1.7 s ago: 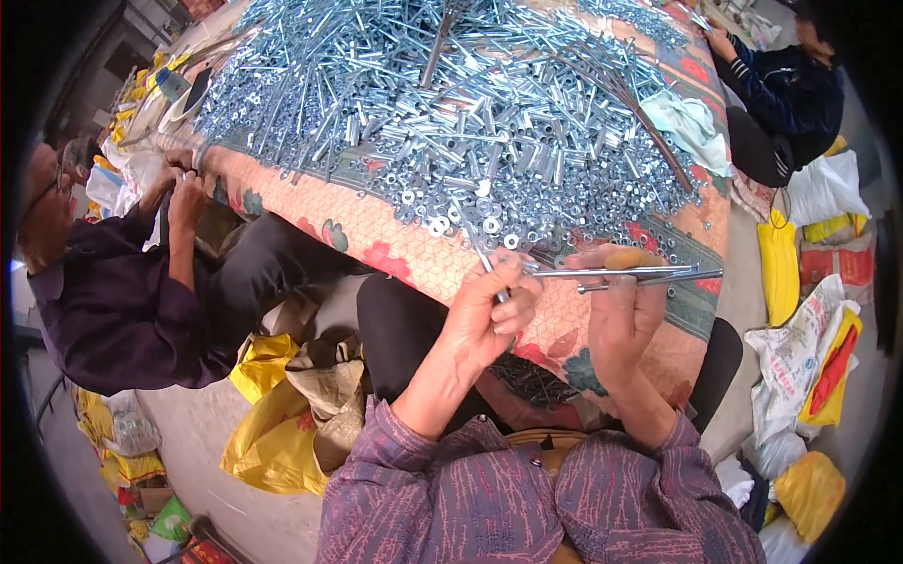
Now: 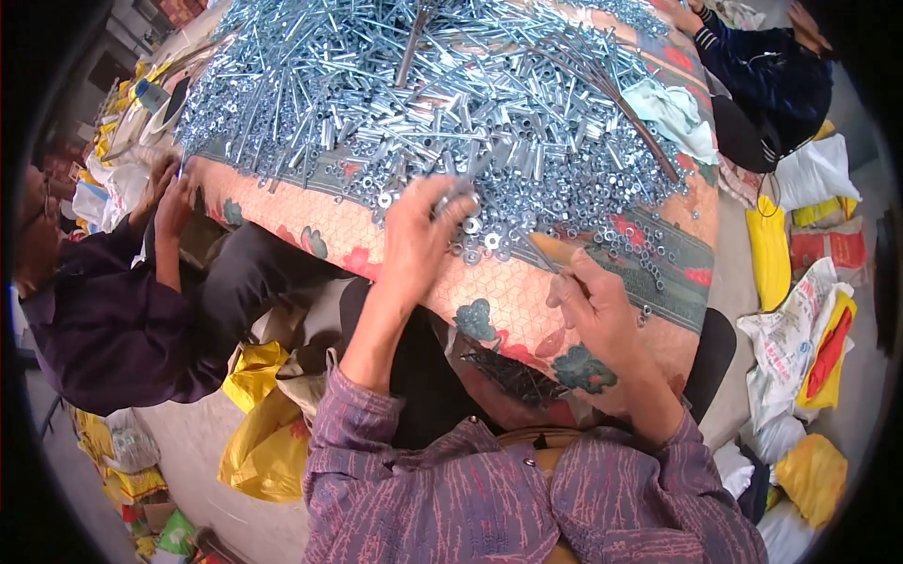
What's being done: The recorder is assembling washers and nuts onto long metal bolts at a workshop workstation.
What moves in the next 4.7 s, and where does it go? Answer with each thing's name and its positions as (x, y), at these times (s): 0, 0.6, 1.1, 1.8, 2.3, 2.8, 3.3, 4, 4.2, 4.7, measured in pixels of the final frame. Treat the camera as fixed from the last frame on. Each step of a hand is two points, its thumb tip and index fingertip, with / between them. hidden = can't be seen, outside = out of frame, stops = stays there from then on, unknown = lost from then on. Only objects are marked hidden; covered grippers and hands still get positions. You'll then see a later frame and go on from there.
bunch of long metal bolts: hidden (514, 263) (446, 235) (407, 227) (459, 135) (449, 155) (448, 206) (497, 284) (488, 288) (502, 311)
few long metal bolts: (547, 259) (530, 290) (520, 285) hidden hidden hidden hidden hidden hidden hidden
long metal bolt: hidden hidden hidden hidden hidden (528, 200) (538, 274) (495, 275) (497, 285) hidden
left hand: (461, 200)/(458, 186) (504, 289)/(501, 270) (502, 269)/(505, 264) (416, 217)/(437, 226) (459, 166)/(434, 163) (463, 184)/(474, 180) (482, 234)/(477, 222) (529, 295)/(522, 288) (509, 293)/(510, 292) (507, 308)/(524, 306)
right hand: (560, 276)/(545, 248) (559, 303)/(540, 285) (549, 285)/(542, 273) (456, 140)/(452, 133) (523, 105)/(515, 100) (577, 221)/(562, 206) (581, 303)/(571, 280) (532, 306)/(536, 250) (568, 280)/(556, 240) (561, 255)/(565, 244)

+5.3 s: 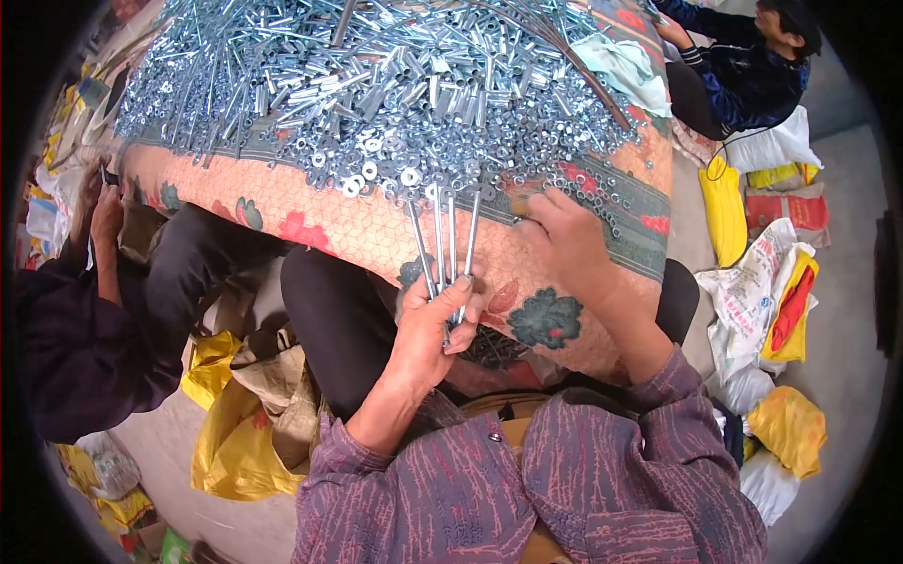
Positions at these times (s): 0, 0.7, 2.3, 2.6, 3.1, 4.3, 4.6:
bunch of long metal bolts: (443, 257) (441, 258) (482, 279) (467, 268) (477, 276) (485, 272) (448, 257)
long metal bolt: hidden hidden (516, 285) (506, 267) (516, 284) (545, 272) (535, 261)
small metal nut: hidden hidden hidden hidden (541, 252) (526, 288) (522, 269)
flat metal washer: hidden hidden hidden (488, 303) (499, 306) (520, 293) (508, 277)
left hand: (466, 279)/(476, 271) (462, 285)/(473, 278) (496, 316)/(503, 308) (486, 307)/(494, 297) (488, 313)/(497, 301) (491, 311)/(496, 312) (480, 300)/(477, 296)
right hand: (527, 221)/(530, 213) (529, 192)/(528, 189) (535, 256)/(542, 244) (543, 220)/(539, 205) (539, 243)/(531, 236) (536, 281)/(526, 266) (531, 268)/(520, 252)

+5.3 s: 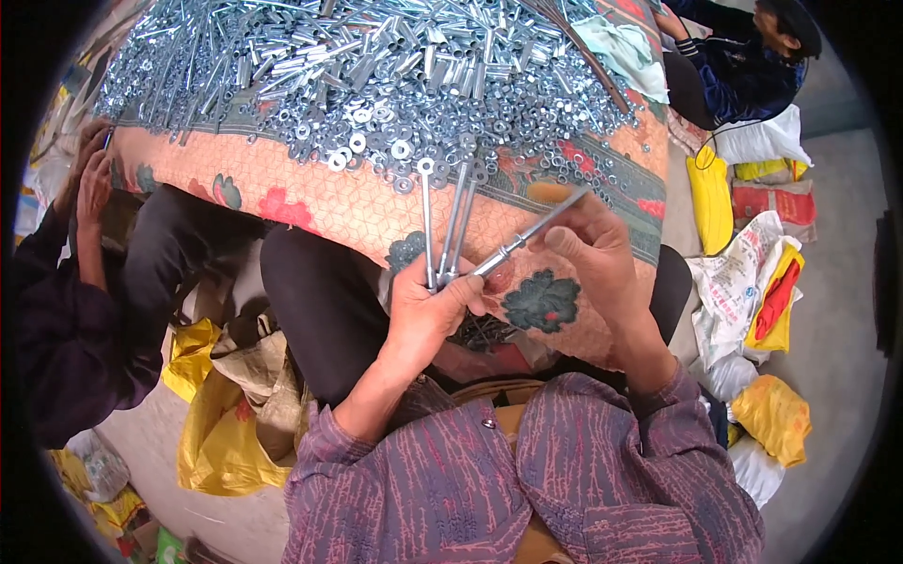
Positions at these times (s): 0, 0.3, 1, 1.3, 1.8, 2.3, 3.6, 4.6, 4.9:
bunch of long metal bolts: (449, 233) (449, 233) (433, 231) (443, 231) (423, 228) (421, 229) (421, 227) (466, 244) (462, 243)
long metal bolt: (531, 233) (542, 239) (523, 227) (530, 232) (506, 212) (507, 216) hidden hidden hidden
long metal bolt: hidden hidden hidden hidden hidden hidden (446, 216) (498, 249) (492, 250)
small metal nut: (519, 240) (524, 249) (503, 241) (509, 244) (486, 233) (486, 240) hidden hidden hidden
flat metal washer: (505, 252) (511, 259) (490, 250) (502, 252) (480, 240) (480, 246) hidden hidden hidden
left hand: (482, 278)/(478, 275) (481, 277)/(478, 274) (472, 274)/(470, 269) (477, 275)/(477, 271) (468, 271)/(469, 272) (464, 271)/(464, 275) (436, 258)/(449, 252) (474, 285)/(485, 287) (471, 284)/(486, 287)
right hand: (544, 234)/(536, 203) (537, 253)/(525, 232) (552, 230)/(530, 214) (559, 217)/(528, 203) (567, 222)/(527, 215) (552, 230)/(521, 220) (498, 186)/(495, 171) (529, 216)/(523, 203) (529, 229)/(522, 211)

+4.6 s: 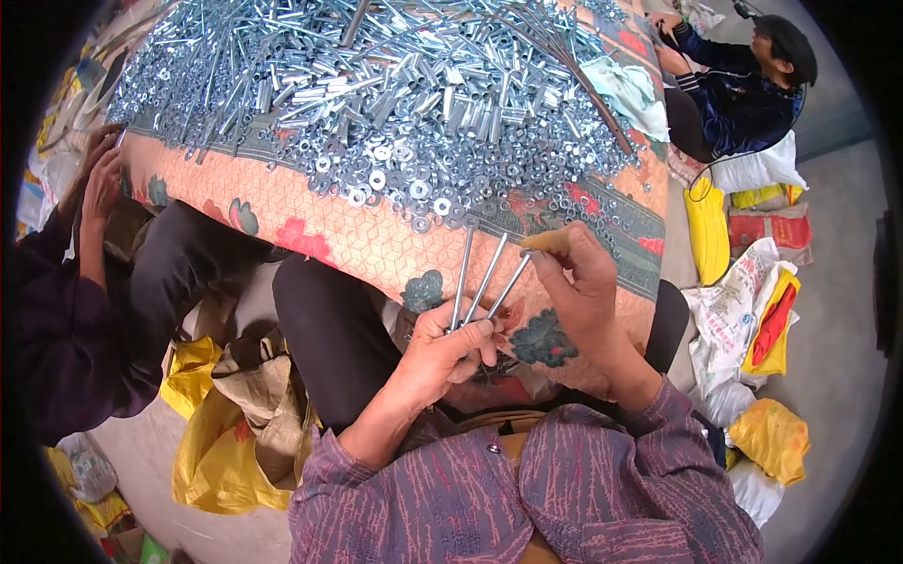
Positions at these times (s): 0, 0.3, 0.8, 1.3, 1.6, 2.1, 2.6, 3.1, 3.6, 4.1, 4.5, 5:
bunch of long metal bolts: (478, 282) (474, 281) (479, 294) (463, 277) (462, 277) (474, 285) (453, 274) (460, 277) (477, 289) (472, 291) (449, 275) (451, 275)
long metal bolt: (508, 288) (503, 288) (514, 308) (496, 288) (496, 287) (506, 296) (533, 290) (536, 293) (545, 310) (551, 309) (539, 291) (539, 285)
small metal nut: hidden hidden hidden hidden hidden (531, 270) (554, 274) (516, 307) (518, 327) (530, 320) (518, 300) (512, 301)
flat metal washer: hidden hidden (489, 330) (477, 314) (477, 313) (485, 321) (507, 305) (511, 310) (512, 330) (515, 327) (504, 308) (507, 304)
left hand: (485, 322)/(495, 323) (483, 321)/(496, 324) (484, 336)/(491, 338) (473, 327)/(482, 328) (473, 323)/(482, 322) (480, 328)/(488, 331) (469, 319)/(482, 315) (480, 316)/(489, 314) (486, 329)/(498, 341) (488, 331)/(490, 344) (475, 316)/(474, 318) (475, 313)/(473, 316)
right hand: (538, 257)/(534, 245) (539, 269)/(533, 253) (553, 280)/(539, 278) (529, 287)/(522, 274) (548, 193)/(551, 186) (534, 274)/(534, 257) (553, 279)/(544, 263) (519, 308)/(512, 292) (524, 332)/(521, 314) (534, 328)/(528, 311) (544, 291)/(532, 267) (552, 266)/(528, 239)

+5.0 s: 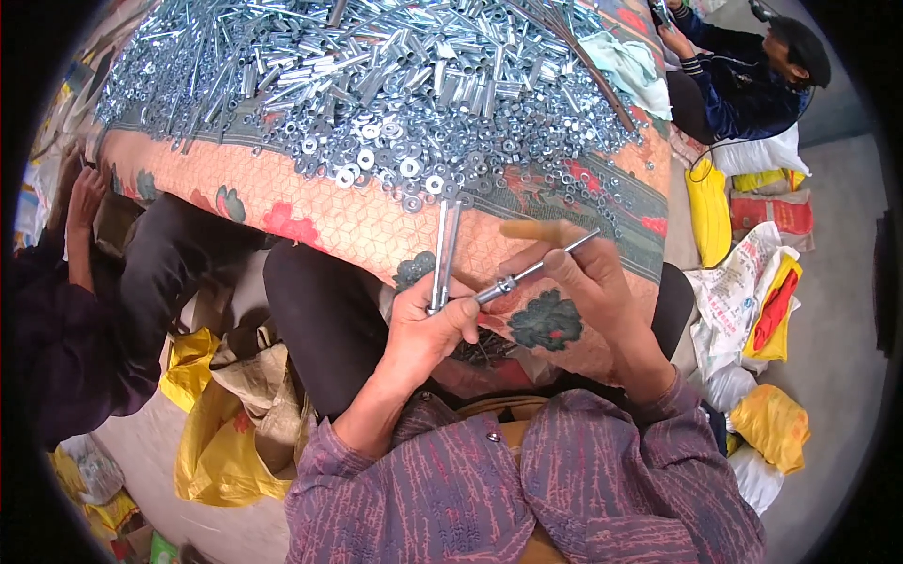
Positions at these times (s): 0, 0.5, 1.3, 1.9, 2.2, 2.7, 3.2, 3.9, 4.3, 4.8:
bunch of long metal bolts: (444, 257) (447, 256) (444, 249) (435, 249) (428, 247) (429, 246) (429, 244) (437, 253) (442, 253) (453, 264)
long metal bolt: hidden hidden (459, 243) (452, 239) (449, 239) (449, 239) (451, 238) (461, 246) (468, 248) (483, 260)
left hand: (471, 296)/(469, 299) (476, 297)/(472, 300) (449, 283)/(471, 275) (446, 282)/(462, 271) (442, 282)/(456, 267) (438, 278)/(456, 271) (434, 278)/(457, 272) (443, 283)/(460, 278) (448, 286)/(462, 280) (465, 296)/(473, 291)
right hand: (551, 246)/(525, 218) (536, 260)/(515, 241) (501, 186)/(505, 163) (501, 183)/(502, 175) (526, 210)/(526, 200) (521, 198)/(523, 186) (520, 193)/(506, 185) (502, 203)/(502, 195) (511, 195)/(514, 185) (523, 228)/(514, 219)

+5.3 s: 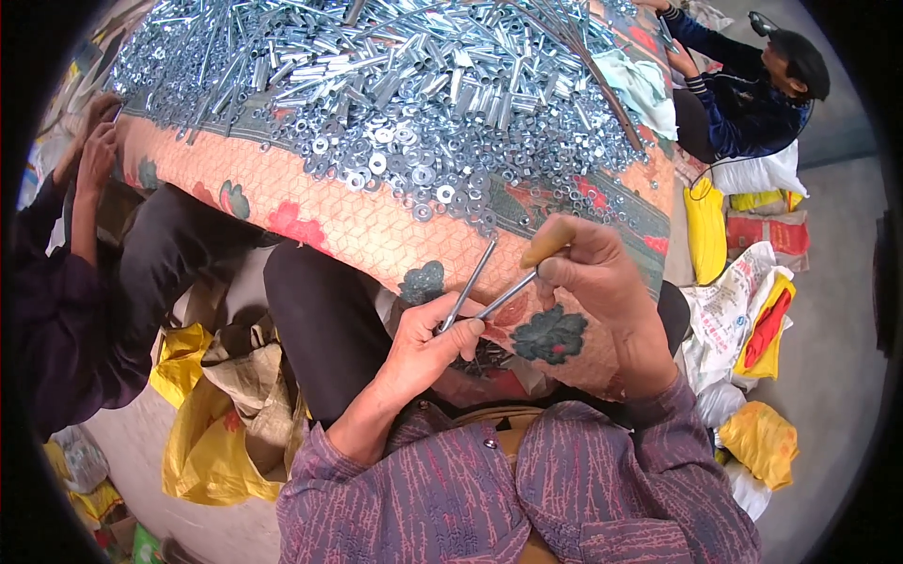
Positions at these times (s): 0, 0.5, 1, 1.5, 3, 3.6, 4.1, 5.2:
bunch of long metal bolts: (470, 285) (452, 276) (459, 278) (458, 270) (456, 268) (475, 292) (451, 250) (479, 266)
long metal bolt: (506, 295) (500, 287) (504, 284) (529, 285) (533, 284) (537, 282) hidden hidden
small metal nut: hidden hidden (533, 256) (516, 293) (515, 292) (507, 297) hidden hidden
flat metal washer: (540, 269) (475, 311) (480, 307) (487, 312) (508, 297) (503, 300) hidden hidden
left hand: (485, 321)/(491, 320) (471, 323)/(482, 320) (474, 314)/(480, 319) (472, 310)/(486, 311) (472, 304)/(478, 309) (481, 316)/(477, 308) (449, 290)/(475, 279) (459, 301)/(479, 293)
right hand: (548, 264)/(536, 256) (531, 259)/(526, 237) (538, 252)/(526, 248) (523, 296)/(512, 282) (547, 290)/(518, 277) (514, 294)/(511, 299) (515, 248)/(527, 232) (504, 236)/(506, 231)

